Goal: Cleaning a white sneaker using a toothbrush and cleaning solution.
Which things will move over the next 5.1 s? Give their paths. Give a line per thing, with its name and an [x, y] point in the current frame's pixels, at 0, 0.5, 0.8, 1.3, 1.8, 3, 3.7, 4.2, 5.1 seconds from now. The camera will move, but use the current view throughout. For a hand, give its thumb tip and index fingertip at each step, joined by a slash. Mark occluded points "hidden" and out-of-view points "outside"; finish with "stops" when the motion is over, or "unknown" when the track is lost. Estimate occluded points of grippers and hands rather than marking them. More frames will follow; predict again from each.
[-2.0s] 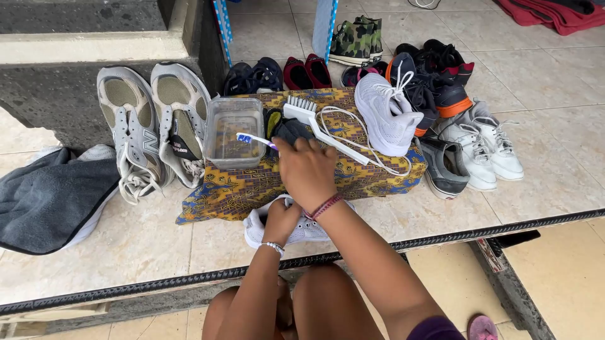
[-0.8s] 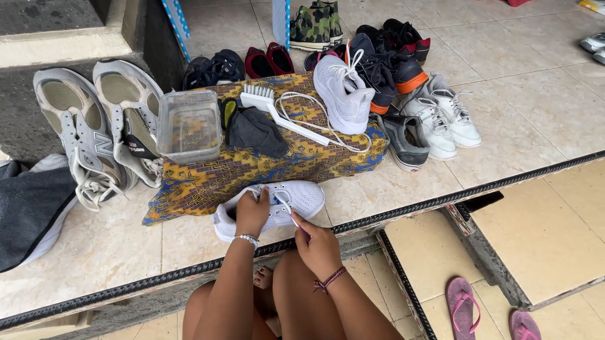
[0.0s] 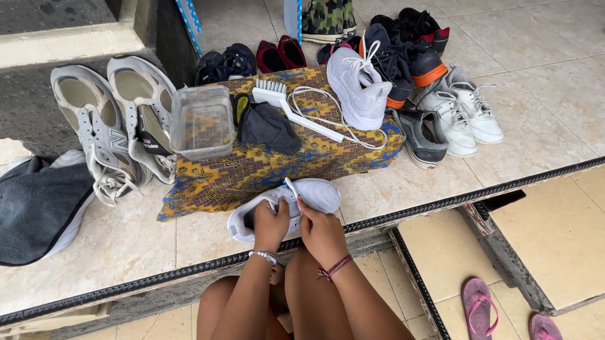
white and purple toothbrush: [302, 202] [295, 216] [302, 207] [307, 208] [310, 202] [321, 196] [298, 181] [215, 138] [299, 226]
white sneaker without laces: [285, 209] [281, 208] [282, 208] [282, 205] [283, 206] [283, 207] [275, 207] [269, 205] [276, 207]
left hand: [281, 198]/[278, 216] [271, 184]/[273, 199] [274, 187]/[278, 199] [275, 181]/[274, 194] [278, 181]/[274, 201] [284, 185]/[276, 207] [280, 214]/[265, 206] [277, 208]/[262, 198] [279, 215]/[258, 190]
right hand: [305, 216]/[296, 202] [303, 229]/[291, 212] [309, 226]/[299, 206] [314, 222]/[305, 206] [315, 218]/[308, 196] [320, 213]/[319, 186] [303, 191]/[297, 175] [225, 135]/[212, 138] [304, 240]/[297, 225]

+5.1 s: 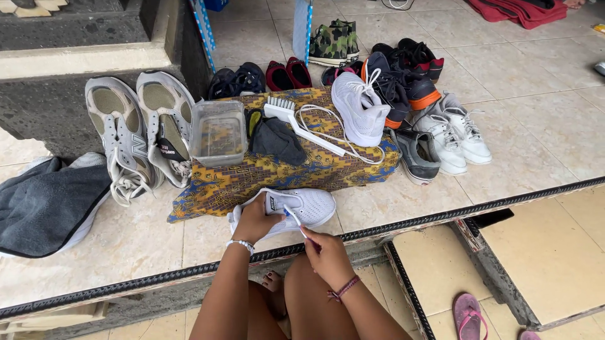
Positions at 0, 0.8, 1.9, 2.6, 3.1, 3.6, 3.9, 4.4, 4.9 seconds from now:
white and purple toothbrush: [303, 229] [291, 240] [288, 218] [296, 218] [296, 230] [289, 245] [287, 244] [301, 227] [291, 241]
left hand: [285, 218]/[267, 195] [275, 211]/[279, 201] [275, 207]/[265, 193] [276, 192]/[274, 203] [271, 190]/[273, 196] [289, 205]/[274, 197] [277, 208]/[273, 192] [284, 194]/[273, 208] [281, 192]/[273, 207]
right hand: [307, 243]/[301, 229] [297, 254]/[288, 239] [291, 230]/[286, 218] [297, 223]/[298, 222] [294, 229]/[293, 212] [285, 243]/[290, 228] [284, 244]/[289, 228] [299, 224]/[303, 211] [289, 240]/[290, 228]

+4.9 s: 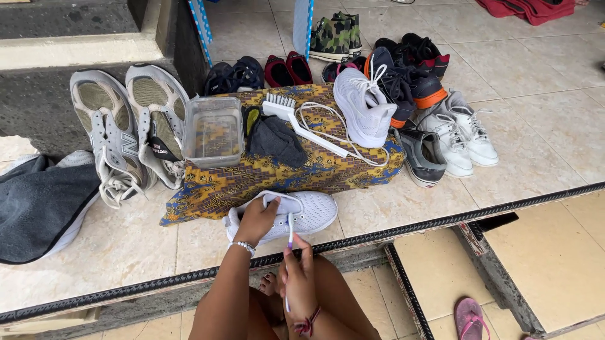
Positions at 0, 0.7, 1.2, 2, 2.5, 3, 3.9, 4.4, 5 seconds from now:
white and purple toothbrush: [289, 249] [286, 250] [303, 212] [230, 146] [316, 205] [333, 216] [315, 224] [316, 230] [329, 221]
left hand: [279, 197]/[270, 212] [271, 200]/[275, 215] [245, 208]/[249, 199] [268, 244]/[247, 215] [275, 213]/[247, 211] [274, 238]/[250, 211] [270, 237]/[273, 195] [295, 238]/[273, 204] [295, 239]/[273, 208]
right hand: [287, 248]/[288, 235] [284, 251]/[284, 236] [300, 214]/[294, 200] [236, 147]/[233, 146] [319, 215]/[311, 213] [333, 218]/[330, 216] [323, 229]/[317, 237] [318, 236]/[313, 243] [332, 225]/[324, 235]

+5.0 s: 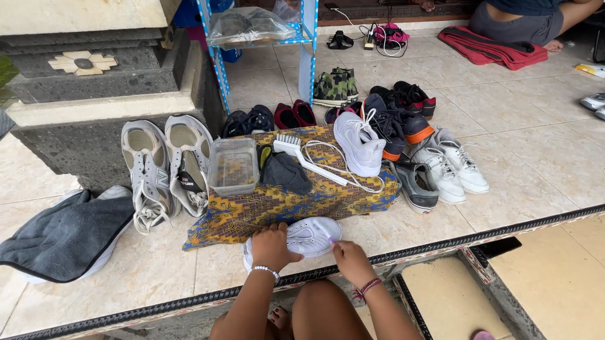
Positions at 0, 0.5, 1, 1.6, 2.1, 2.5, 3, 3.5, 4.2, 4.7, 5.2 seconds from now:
white and purple toothbrush: [332, 241] [316, 256] [314, 258] [318, 257] [329, 253] [326, 253] [349, 246] [343, 245] [326, 243] [335, 237] [321, 256]
white sneaker without laces: [293, 242] [293, 244] [293, 245] [293, 244] [293, 242] [292, 242] [292, 243] [291, 242] [290, 245] [289, 245] [284, 251]
left hand: [302, 258]/[282, 231] [302, 258]/[285, 231] [302, 259]/[286, 230] [302, 258]/[285, 229] [305, 257]/[287, 228] [311, 254]/[285, 229] [310, 254]/[288, 227] [307, 252]/[288, 229] [306, 252]/[299, 229] stops
right hand: [334, 244]/[328, 254] [321, 261]/[321, 269] [318, 262]/[319, 270] [321, 261]/[323, 268] [330, 260]/[332, 261] [332, 259]/[329, 265] [353, 253]/[348, 263] [342, 250]/[344, 258] [328, 256]/[321, 236] [337, 248]/[330, 229] [324, 273]/[316, 249]

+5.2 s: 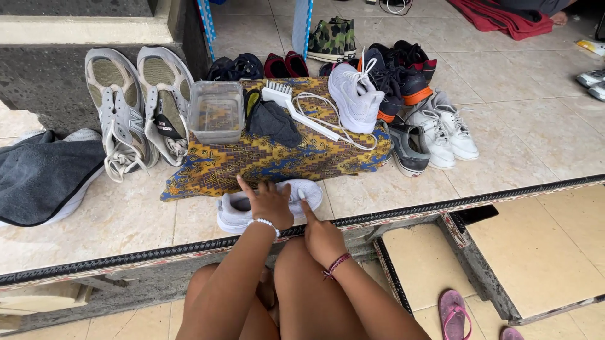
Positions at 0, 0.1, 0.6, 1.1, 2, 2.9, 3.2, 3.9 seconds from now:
white and purple toothbrush: [308, 212] [318, 200] [312, 199] [312, 208] [310, 216] [312, 200] [312, 208] [308, 201]
left hand: [287, 212]/[289, 185] [298, 215]/[294, 188] [307, 212]/[303, 190] [306, 213]/[303, 193] stops
right hand: [310, 228]/[303, 204] [320, 213]/[316, 191] [311, 216]/[311, 192] [309, 224]/[313, 200] [309, 235]/[312, 210] [307, 214]/[311, 203] [311, 225]/[314, 203] [309, 211]/[309, 205]

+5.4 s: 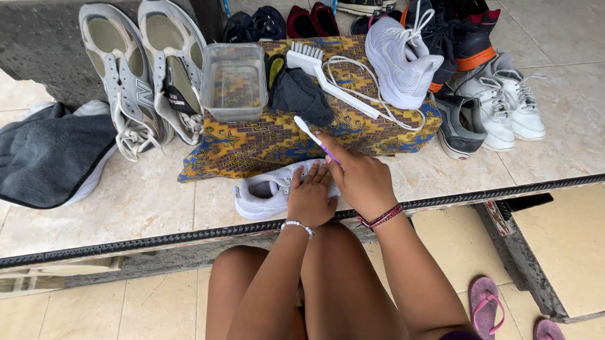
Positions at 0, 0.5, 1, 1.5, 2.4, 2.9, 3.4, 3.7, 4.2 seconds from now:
white and purple toothbrush: [327, 151] [266, 99] [255, 111] [353, 196] [348, 199] [359, 194] [348, 186] [347, 172] [342, 181]
left hand: [336, 197]/[331, 170] [339, 192]/[328, 179] [338, 189]/[329, 171] [336, 181]/[328, 162] [337, 185]/[335, 166] [340, 186]/[337, 164] [335, 184]/[330, 163] [330, 185]/[329, 167] [328, 184]/[322, 160]
right hand: [333, 159]/[321, 135] [275, 105]/[271, 95] [269, 114]/[256, 106] [360, 209]/[351, 192] [350, 211]/[348, 191] [356, 206]/[361, 178] [346, 202]/[346, 174] [345, 182]/[345, 160] [340, 198]/[342, 173]

